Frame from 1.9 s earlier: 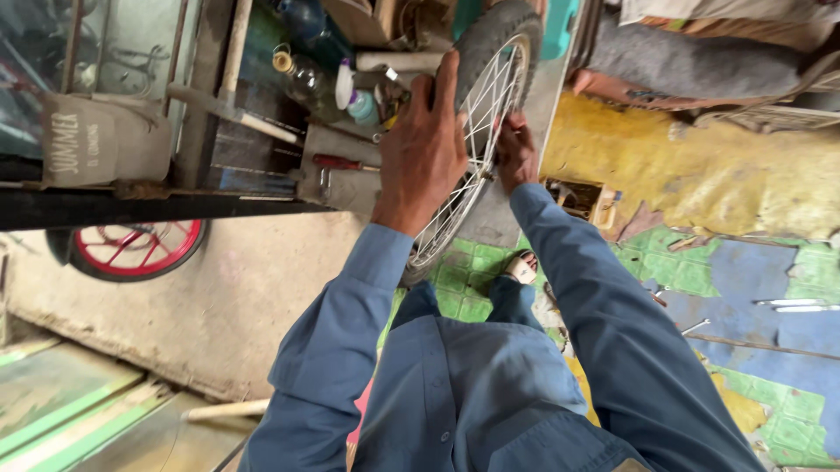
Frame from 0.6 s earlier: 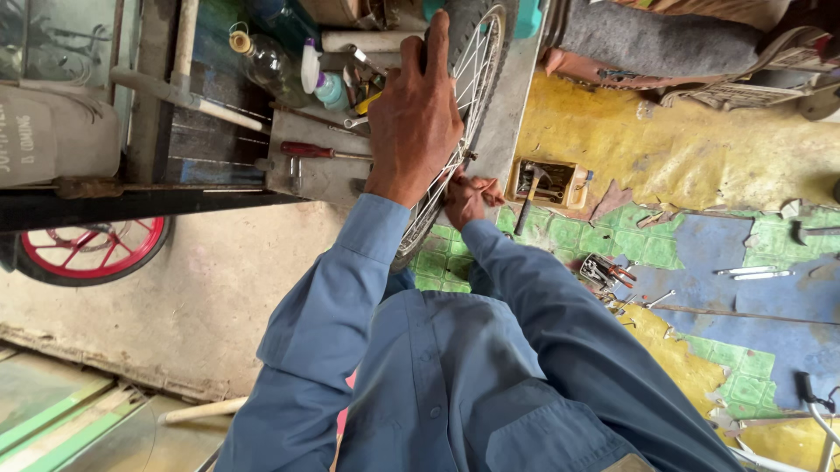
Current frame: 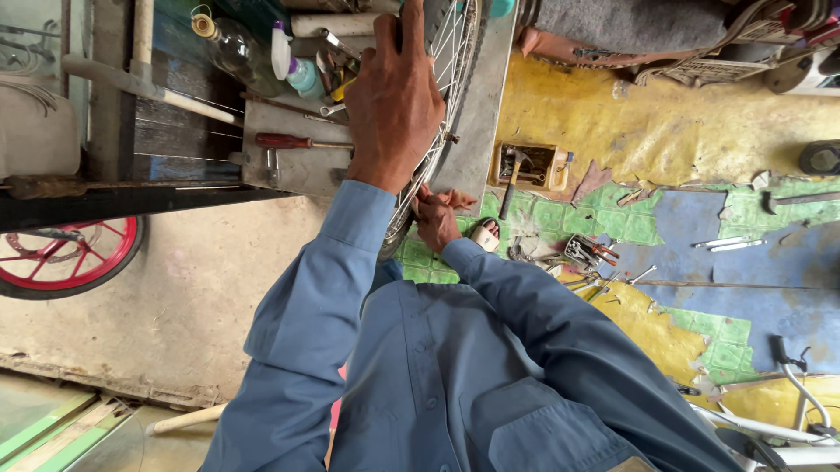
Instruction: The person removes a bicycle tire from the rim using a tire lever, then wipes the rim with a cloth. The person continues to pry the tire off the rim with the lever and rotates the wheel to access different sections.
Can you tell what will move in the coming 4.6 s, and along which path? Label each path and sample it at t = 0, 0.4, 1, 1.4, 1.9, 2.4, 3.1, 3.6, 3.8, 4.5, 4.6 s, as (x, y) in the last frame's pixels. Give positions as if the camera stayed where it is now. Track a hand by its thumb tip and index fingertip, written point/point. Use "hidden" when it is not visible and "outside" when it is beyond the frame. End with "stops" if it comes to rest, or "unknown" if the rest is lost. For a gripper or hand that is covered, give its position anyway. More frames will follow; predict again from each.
spoked bicycle wheel with black tire: (430, 111) (432, 115) (425, 119) (416, 121) (420, 117) (428, 115) (420, 120) (422, 114) stops
reddish-orange cloth rag: (449, 201) (432, 219) (395, 237) (392, 228) (405, 213) (441, 164) (474, 78) (470, 71) (484, 75) (483, 77) (501, 115)
left hand: (427, 59)/outside (434, 59)/outside (422, 57)/outside (410, 58)/outside (408, 56)/outside (459, 68)/outside (463, 54)/(466, 33) (467, 55)/(469, 25) (479, 56)/(478, 34) (485, 64)/(466, 18) (487, 66)/(463, 8)
right hand: (415, 206)/(404, 192) (409, 219)/(411, 227) (401, 247)/(407, 247) (400, 241)/(389, 233) (390, 229)/(380, 201) (443, 131)/(437, 105) (498, 35)/outside (425, 149)/(415, 112) (444, 123)/(444, 54) (496, 105)/(483, 86) (586, 85)/(571, 63)

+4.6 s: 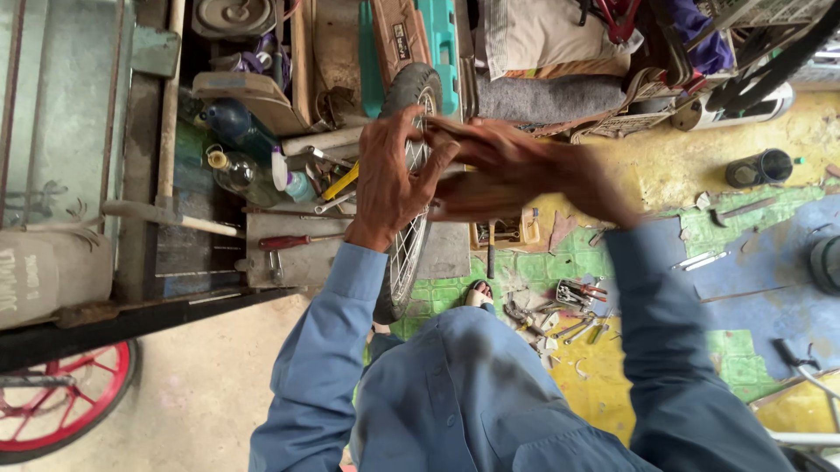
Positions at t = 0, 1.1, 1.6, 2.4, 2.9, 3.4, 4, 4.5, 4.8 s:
spoked bicycle wheel with black tire: (407, 190) (412, 199) (422, 196) (410, 192) (442, 191) (421, 192) (414, 190) (410, 193) (418, 195)
reddish-orange cloth rag: (470, 184) (459, 129) (457, 138) (447, 149) (507, 180) (470, 159) (402, 260) (397, 282) (425, 239)
left hand: (452, 149)/(424, 113) (453, 138)/(430, 90) (440, 130)/(436, 101) (444, 131)/(440, 130) (518, 182)/(533, 155) (469, 148)/(464, 131) (449, 152)/(426, 120) (435, 160)/(415, 136) (447, 169)/(428, 144)
right hand: (530, 150)/(513, 137) (458, 121)/(467, 90) (483, 97)/(494, 107) (481, 116)/(484, 123) (477, 164)/(478, 152) (465, 167)/(460, 136) (399, 280)/(405, 262) (414, 271)/(403, 253) (430, 224)/(419, 213)

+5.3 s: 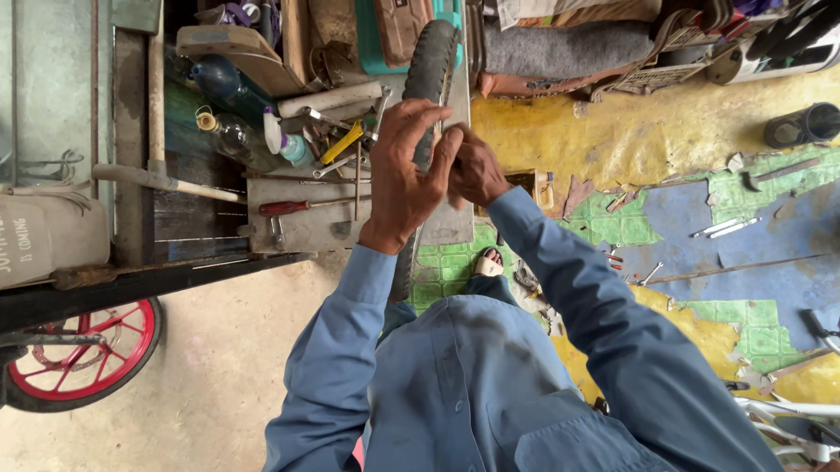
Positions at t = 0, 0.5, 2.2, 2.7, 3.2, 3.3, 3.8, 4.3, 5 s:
spoked bicycle wheel with black tire: (423, 160) (421, 164) (409, 158) (422, 156) (414, 155) (406, 158) (401, 161) (388, 159) (376, 158)
reddish-orange cloth rag: (457, 177) (459, 177) (448, 176) (454, 176) (434, 172) (432, 168) (420, 134) (429, 203) (404, 216)
right hand: (440, 151)/(440, 148) (439, 177)/(438, 174) (433, 165)/(418, 163) (442, 163)/(442, 161) (433, 165)/(425, 158) (428, 170)/(416, 164) (419, 160)/(416, 120) (429, 201)/(432, 189) (398, 206)/(394, 217)

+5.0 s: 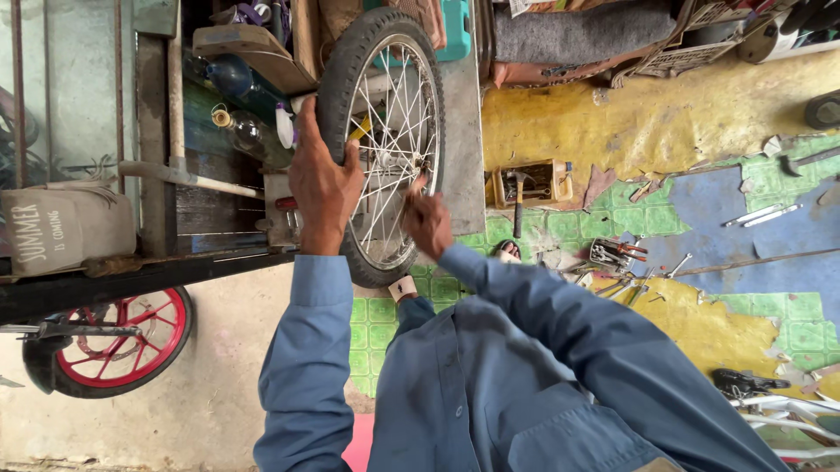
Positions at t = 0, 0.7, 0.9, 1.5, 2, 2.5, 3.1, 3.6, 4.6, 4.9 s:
spoked bicycle wheel with black tire: (383, 148) (384, 145) (395, 145) (412, 145) (399, 143) (404, 143) (396, 140) (387, 142) (378, 144) (380, 141)
reddish-orange cloth rag: (416, 207) (407, 247) (428, 217) (431, 235) (415, 227) (424, 194) (447, 189) (430, 218) (425, 225) (395, 269)
left hand: (353, 142)/(307, 95) (358, 137)/(314, 92) (376, 140)/(330, 96) (410, 144)/(364, 92) (384, 133)/(340, 81) (395, 138)/(352, 90) (381, 126)/(334, 75) (366, 131)/(320, 83) (348, 138)/(301, 93) (351, 141)/(308, 96)
right hand: (409, 198)/(406, 209) (404, 247)/(405, 249) (433, 193)/(430, 194) (436, 215)/(436, 218) (426, 236)/(412, 222) (401, 215)/(393, 206) (455, 186)/(451, 177) (421, 222)/(420, 223) (415, 242)/(412, 224) (402, 273)/(395, 272)

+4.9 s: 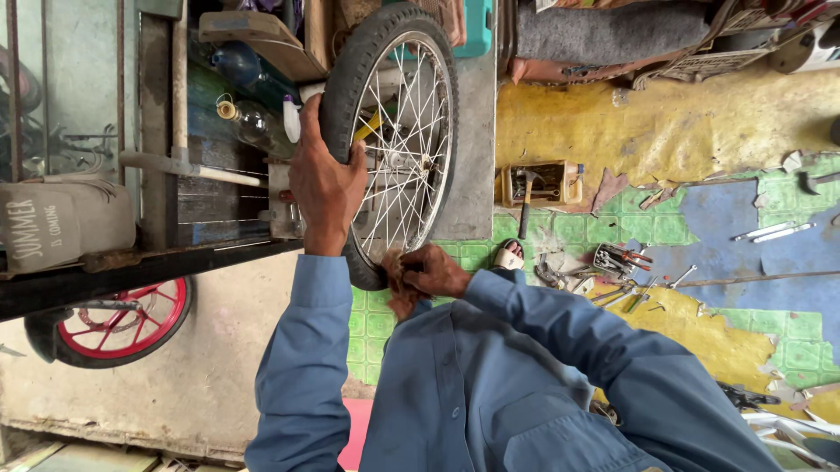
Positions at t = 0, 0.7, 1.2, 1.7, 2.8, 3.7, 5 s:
spoked bicycle wheel with black tire: (390, 146) (395, 150) (399, 156) (385, 184) (403, 195) (381, 229) (378, 231)
reddish-orange cloth rag: (398, 279) (405, 258) (439, 254) (478, 158) (445, 98) stops
left hand: (360, 143)/(318, 95) (371, 140)/(333, 127) (385, 148)/(346, 146) (360, 223)/(327, 221) (354, 262)/(333, 249) (409, 220)/(368, 188) (378, 201)/(344, 221)
right hand: (404, 275)/(397, 273) (419, 253)/(402, 246) (439, 247)/(440, 250) (488, 150)/(488, 143) (494, 100)/(494, 82) (466, 192)/(473, 151) (438, 179)/(461, 177)

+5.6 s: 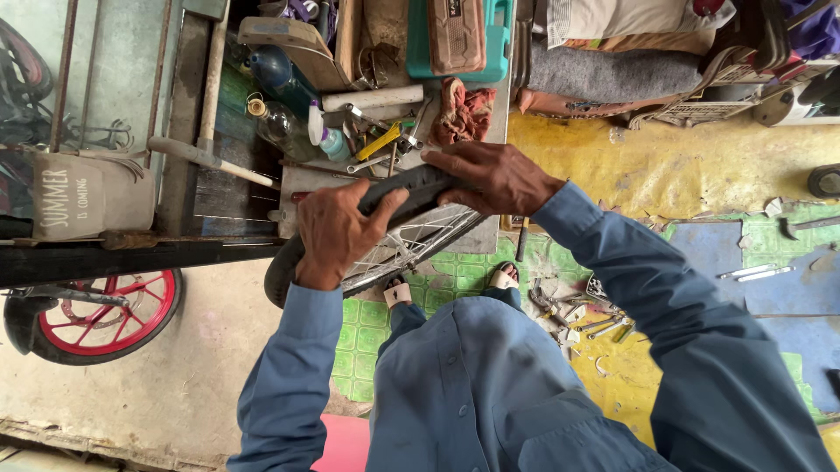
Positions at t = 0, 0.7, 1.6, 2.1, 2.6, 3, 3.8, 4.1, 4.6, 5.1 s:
spoked bicycle wheel with black tire: (383, 233) (383, 212) (399, 188) (405, 192) (399, 208) (419, 184) (425, 174) (428, 208) (425, 194) (414, 191)
left hand: (403, 194)/(368, 211) (392, 165)/(353, 152) (387, 172)/(366, 130) (399, 171)/(390, 109) (376, 195)/(380, 141) (420, 153)/(417, 101) (451, 140)/(478, 77) (426, 191)/(432, 147) (421, 172)/(414, 137) (393, 165)/(381, 139)
right hand: (443, 203)/(428, 154) (451, 184)/(461, 140) (515, 384)/(532, 387) (503, 406)/(505, 406) (542, 358)/(547, 355) (533, 352)/(538, 346) (501, 415)/(504, 415) (516, 398)/(521, 398) (524, 432)/(535, 417) (577, 407)/(582, 409)

